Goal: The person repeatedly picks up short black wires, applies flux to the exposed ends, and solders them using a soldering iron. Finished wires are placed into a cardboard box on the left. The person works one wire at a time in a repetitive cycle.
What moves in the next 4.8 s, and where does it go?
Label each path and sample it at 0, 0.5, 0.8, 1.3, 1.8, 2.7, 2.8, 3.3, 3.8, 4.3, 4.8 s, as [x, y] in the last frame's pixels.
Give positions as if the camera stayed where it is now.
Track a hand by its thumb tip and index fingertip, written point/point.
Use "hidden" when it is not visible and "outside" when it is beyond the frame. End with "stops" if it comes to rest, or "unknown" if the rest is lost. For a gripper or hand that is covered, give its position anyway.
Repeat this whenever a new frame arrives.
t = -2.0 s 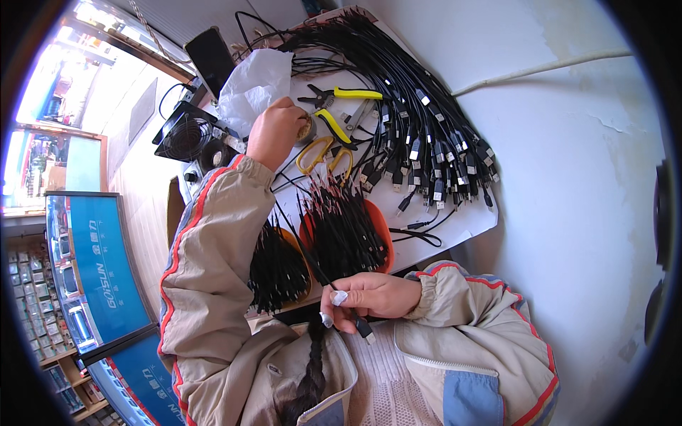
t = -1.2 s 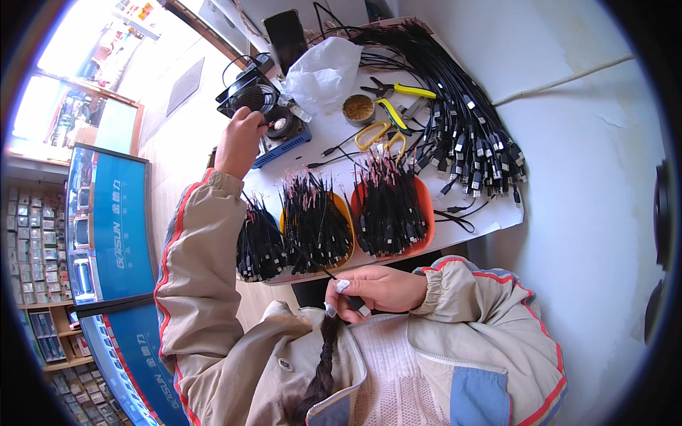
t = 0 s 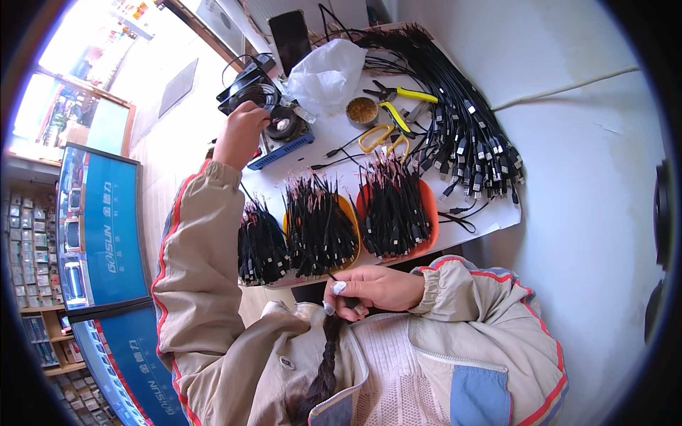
black multi-head USB cable: [252, 200] [205, 305] [174, 300] [165, 178] hidden hidden hidden hidden hidden hidden hidden
short black connector wire: hidden hidden hidden hidden [251, 240] [273, 294] [287, 313] [317, 334] [331, 346] [338, 365] [332, 364]
left hand: [265, 122]/[267, 120] [133, 220]/[128, 215] [107, 255]/[102, 248] [171, 173]/[161, 166] [259, 232]/[250, 236] [247, 262]/[250, 261] [267, 282]/[269, 278] [323, 336]/[326, 328] [325, 349]/[335, 341] [330, 364]/[344, 364] [329, 365]/[332, 358]
right hand: [335, 288]/[333, 308] [308, 331]/[312, 345] [321, 322]/[324, 335] [342, 303]/[339, 313] [340, 309]/[339, 314] [344, 312]/[340, 306] [338, 311]/[335, 298] [324, 340]/[323, 327] [344, 331]/[340, 334] [350, 352]/[344, 350] [336, 364]/[335, 356]

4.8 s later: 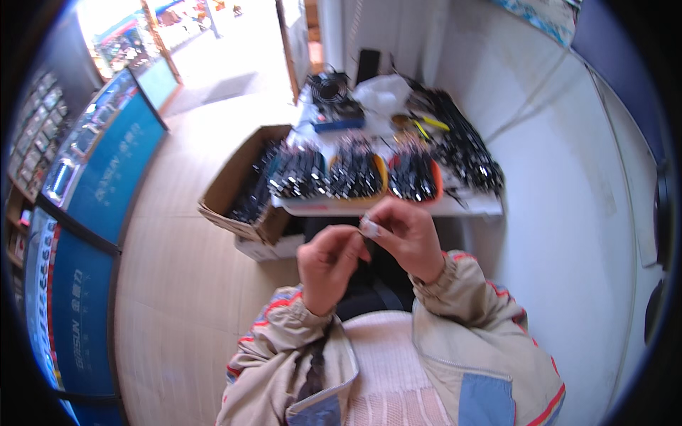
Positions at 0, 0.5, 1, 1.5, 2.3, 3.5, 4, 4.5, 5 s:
short black connector wire: [360, 236] [365, 235] [349, 216] [343, 208] [376, 204] [398, 222] [395, 211] [399, 209] [406, 206]
short black connector wire: hidden hidden hidden [370, 177] [378, 212] [399, 223] [396, 212] [400, 212] [407, 207]
short black connector wire: hidden hidden hidden hidden hidden hidden [423, 187] [409, 220] [409, 208]
left hand: [357, 238]/[360, 233] [359, 238]/[366, 229] [347, 218]/[352, 214] [340, 209]/[345, 207] [370, 193]/[379, 191] [395, 223]/[402, 225] [391, 212]/[396, 218] [397, 197]/[405, 197] [404, 204]/[410, 200]
right hand: [368, 228]/[367, 223] [372, 219]/[364, 220] [387, 180]/[382, 183] [368, 164]/[378, 174] [379, 224]/[386, 219] [404, 212]/[397, 211] [426, 175]/[433, 178] [417, 214]/[411, 216] [420, 212]/[418, 207]

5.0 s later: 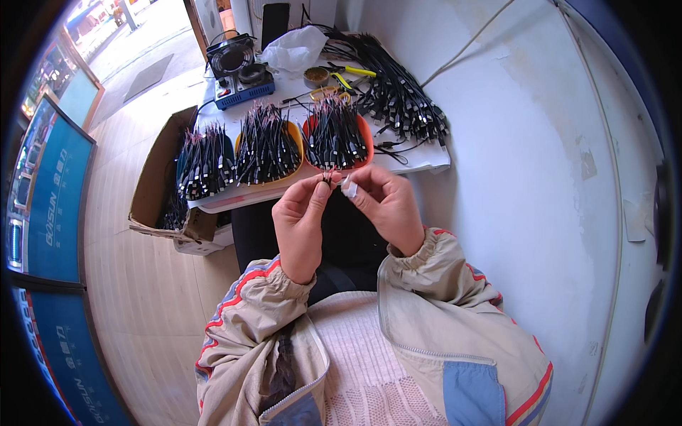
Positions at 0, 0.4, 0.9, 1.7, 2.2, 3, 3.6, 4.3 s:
short black connector wire: [326, 184] [332, 186] [334, 196] [339, 200] [333, 196] [264, 183] [317, 192] [329, 200]
short black connector wire: [327, 185] [333, 187] [335, 197] [339, 201] [334, 197] [265, 185] [318, 193] [330, 201]
short black connector wire: [330, 186] [334, 188] [336, 198] [340, 201] [335, 198] [266, 184] [319, 195] [332, 202]
long black USB cable: hidden hidden hidden [417, 97] [420, 98] [293, 196] [322, 196] [334, 204]
left hand: [323, 183]/[331, 175] [330, 189]/[338, 187] [326, 194]/[336, 199] [337, 205]/[343, 204] [334, 202]/[342, 205] [262, 185]/[275, 182] [309, 197]/[316, 188] [325, 205]/[337, 201]
right hand: [345, 189]/[343, 181] [343, 184]/[339, 179] [347, 186]/[340, 182] [416, 97]/[419, 96] [424, 101]/[426, 102] [302, 201]/[298, 191] [335, 182]/[333, 175] [346, 194]/[341, 187]

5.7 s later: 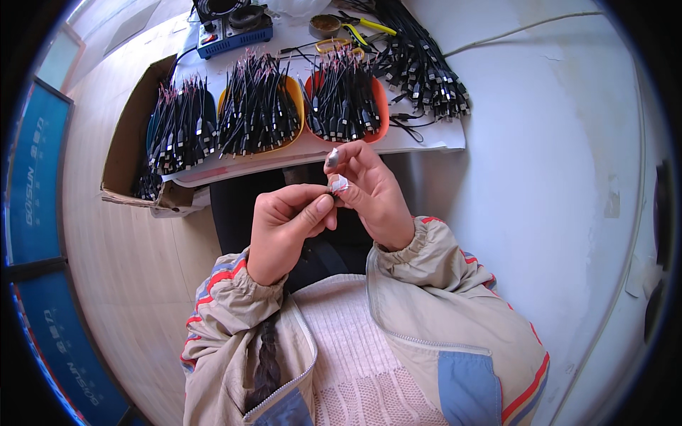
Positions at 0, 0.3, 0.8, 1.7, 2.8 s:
short black connector wire: [330, 195] [327, 201] [316, 223] [332, 201] [297, 231]
short black connector wire: [331, 196] [328, 202] [317, 224] [334, 202] [298, 233]
short black connector wire: [332, 196] [329, 202] [319, 224] [335, 202] [299, 233]
long black USB cable: [331, 198] [327, 204] [316, 227] [332, 204] [297, 234]
left hand: [328, 199]/[340, 197] [328, 210]/[333, 206] [310, 227]/[318, 227] [322, 215]/[328, 197] [291, 233]/[301, 229]
right hand: [335, 180]/[336, 162] [331, 191]/[349, 195] [369, 177]/[360, 165] [349, 197]/[341, 205] [320, 229]/[320, 218]

